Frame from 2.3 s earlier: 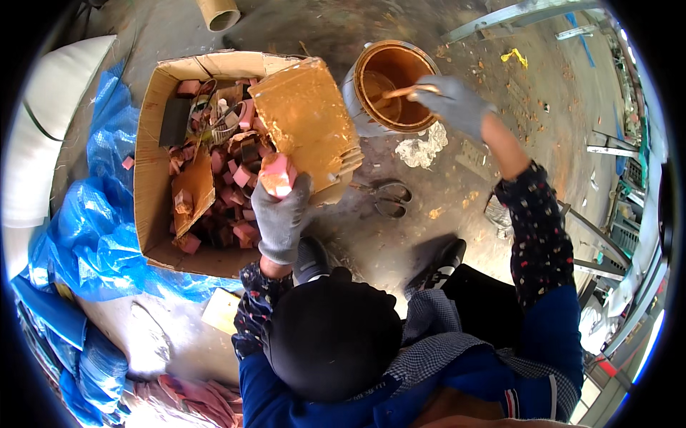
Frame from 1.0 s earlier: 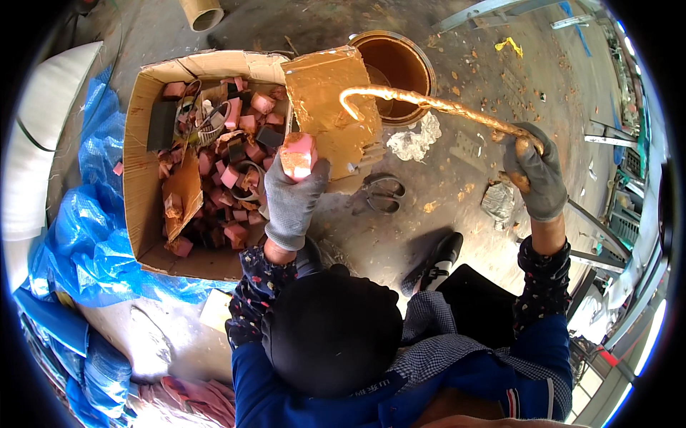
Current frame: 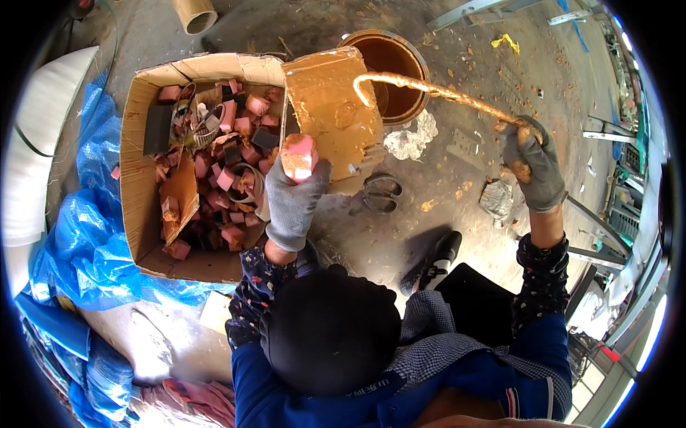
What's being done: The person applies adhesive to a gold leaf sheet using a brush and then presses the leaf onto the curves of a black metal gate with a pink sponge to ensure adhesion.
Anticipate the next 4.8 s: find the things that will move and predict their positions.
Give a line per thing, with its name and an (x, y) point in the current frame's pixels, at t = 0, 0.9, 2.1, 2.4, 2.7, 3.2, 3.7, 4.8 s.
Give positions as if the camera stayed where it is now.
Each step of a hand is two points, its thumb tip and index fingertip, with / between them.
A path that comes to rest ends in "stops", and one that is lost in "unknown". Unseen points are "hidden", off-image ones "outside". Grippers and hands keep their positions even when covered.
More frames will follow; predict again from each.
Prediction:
gold-coated cardboard palette: (333, 114) (295, 112) (326, 116) (329, 117) (329, 117) (328, 115) (298, 114) (318, 116)
pink sponge with gold paint: (299, 156) (264, 162) (292, 160) (295, 160) (297, 160) (293, 161) (264, 168) (282, 167)
hooked gold-coated stirring rod: (439, 92) (398, 85) (431, 87) (431, 92) (432, 94) (447, 69) (379, 88) (438, 70)
left hand: (325, 165)/(316, 152) (294, 163)/(285, 157) (319, 167)/(310, 157) (320, 168)/(312, 157) (322, 168)/(314, 156) (319, 167)/(311, 158) (298, 167)/(288, 159) (310, 172)/(305, 164)
right hand: (525, 128)/(506, 124) (416, 79)/(410, 85) (522, 113)/(505, 101) (521, 116)/(503, 107) (517, 121)/(499, 111) (530, 104)/(513, 99) (380, 89)/(393, 87) (529, 115)/(513, 100)

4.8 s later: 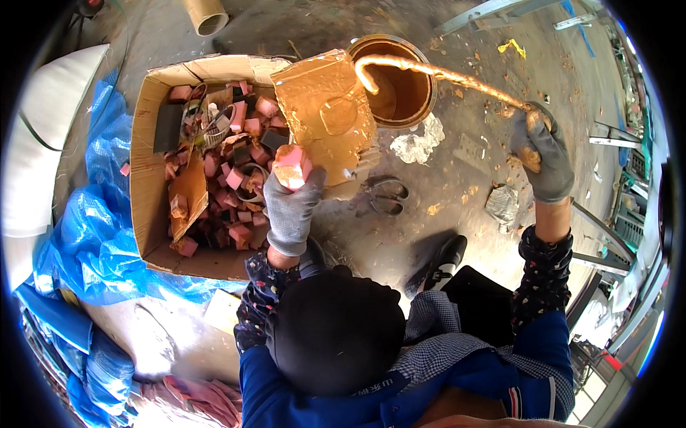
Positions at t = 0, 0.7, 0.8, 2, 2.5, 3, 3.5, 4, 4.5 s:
gold-coated cardboard palette: (327, 118) (294, 126) (289, 129) hidden hidden hidden hidden hidden hidden
pink sponge with gold paint: (292, 167) (254, 184) (249, 194) hidden hidden hidden hidden hidden hidden
hooked gold-coated stirring rod: (445, 74) (410, 89) (410, 89) hidden hidden hidden hidden hidden hidden
left hand: (318, 172)/(314, 164) (288, 186)/(278, 184) (286, 193)/(272, 187) unknown
right hand: (533, 118)/(518, 104) (472, 167)/(469, 156) (465, 281)/(455, 270) unknown

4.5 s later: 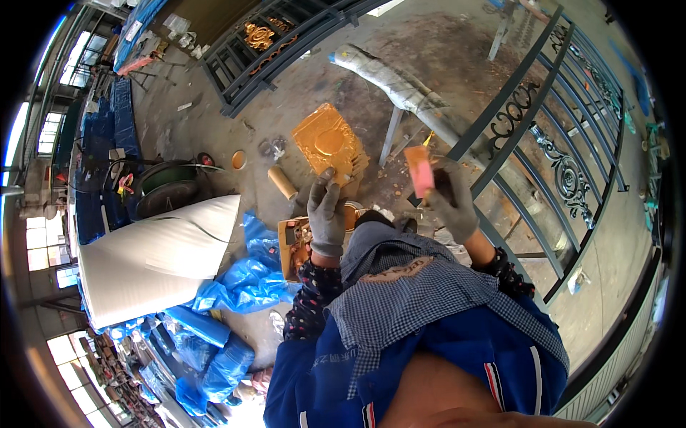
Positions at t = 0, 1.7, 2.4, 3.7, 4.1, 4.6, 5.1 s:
gold-coated cardboard palette: (330, 147) outside outside outside outside (504, 16) (526, 39)
pink sponge with gold paint: (420, 171) outside outside outside outside (494, 0) (519, 32)
left hand: (331, 188)/(331, 173) (279, 13)/(286, 7) outside outside outside (491, 0)/(494, 8) (516, 21)/(519, 32)
right hand: (428, 191)/(428, 169) outside outside outside outside outside/(500, 3) (518, 24)/(522, 42)

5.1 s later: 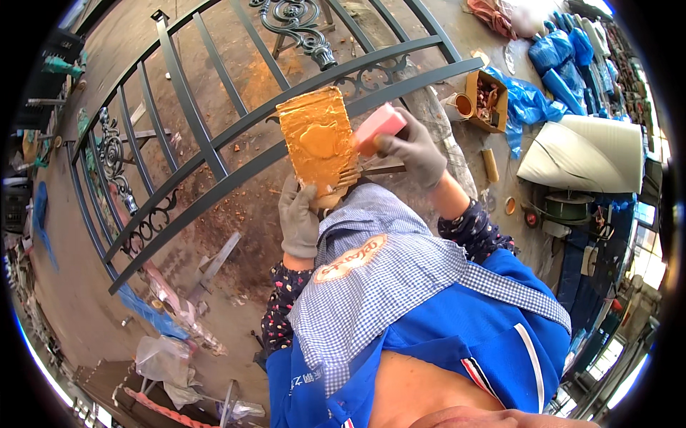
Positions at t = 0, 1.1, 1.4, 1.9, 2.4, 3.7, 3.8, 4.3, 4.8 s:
gold-coated cardboard palette: (319, 142) (346, 43) (343, 40) (341, 40) (339, 37) (296, 46) stops
pink sponge with gold paint: (378, 128) (377, 36) (367, 50) (362, 45) (395, 47) (391, 67) (391, 66) (391, 65) (401, 57)
left hand: (313, 184)/(315, 165) (329, 63)/(333, 57) (329, 62)/(334, 56) (327, 63)/(333, 56) (328, 59)/(334, 54) (293, 70)/(291, 64) stops
right hand: (379, 139)/(375, 115) (376, 48)/(381, 24) (366, 57)/(373, 38) (360, 57)/(368, 36) (409, 42)/(398, 41) (389, 71)/(396, 59) (390, 70)/(398, 58) (390, 67)/(398, 56) (395, 62)/(404, 54)

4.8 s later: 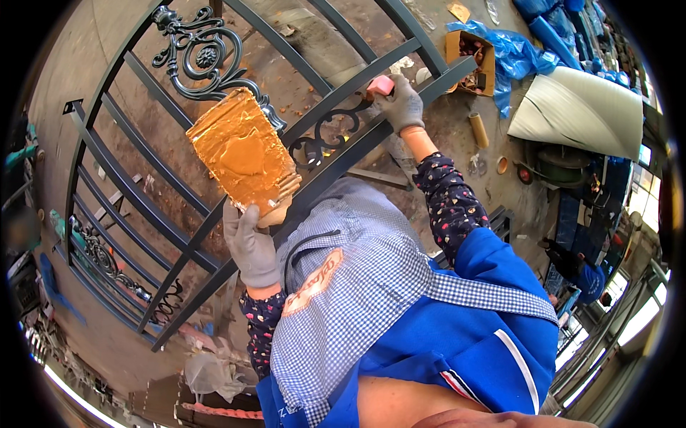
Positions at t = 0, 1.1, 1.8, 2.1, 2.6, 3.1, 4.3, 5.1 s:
gold-coated cardboard palette: (243, 154) (244, 161) (240, 170) (237, 175) (240, 178) (240, 182) stops
pink sponge with gold paint: (381, 87) (369, 90) (362, 117) (374, 114) (371, 128) (370, 128) (369, 112) (347, 113)
left hand: (251, 207)/(245, 184) (254, 214)/(249, 190) (255, 220)/(246, 196) (254, 224)/(243, 200) (254, 226)/(245, 205) stops
right hand: (372, 96)/(384, 81) (364, 97)/(377, 84) (366, 123)/(364, 107) (383, 119)/(368, 110) (373, 125)/(362, 124) (372, 124)/(362, 125) (366, 118)/(374, 105) (341, 121)/(353, 107)

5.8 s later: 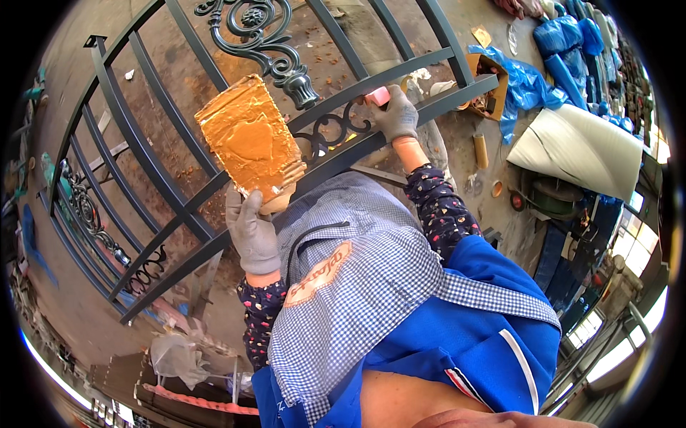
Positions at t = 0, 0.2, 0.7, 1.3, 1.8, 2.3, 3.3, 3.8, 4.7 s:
gold-coated cardboard palette: (249, 141) (249, 142) (247, 148) (252, 156) (249, 163) (249, 182) (254, 190) (255, 192) (256, 195)
pink sponge with gold paint: (377, 96) (357, 106) (357, 111) (323, 118) (276, 173) (293, 141) (350, 84) (347, 109) (361, 107)
left hand: (256, 194)/(248, 168) (256, 195)/(248, 168) (255, 198)/(250, 177) (264, 199)/(258, 179) (269, 199)/(267, 182) (276, 213)/(270, 200) (278, 225)/(268, 211) stops
right hand: (365, 103)/(380, 95) (352, 112)/(364, 101) (358, 119)/(359, 102) (324, 135)/(322, 104) (285, 175)/(268, 157) (299, 157)/(290, 129) (346, 92)/(354, 79) (352, 108)/(339, 102) (361, 100)/(349, 106)

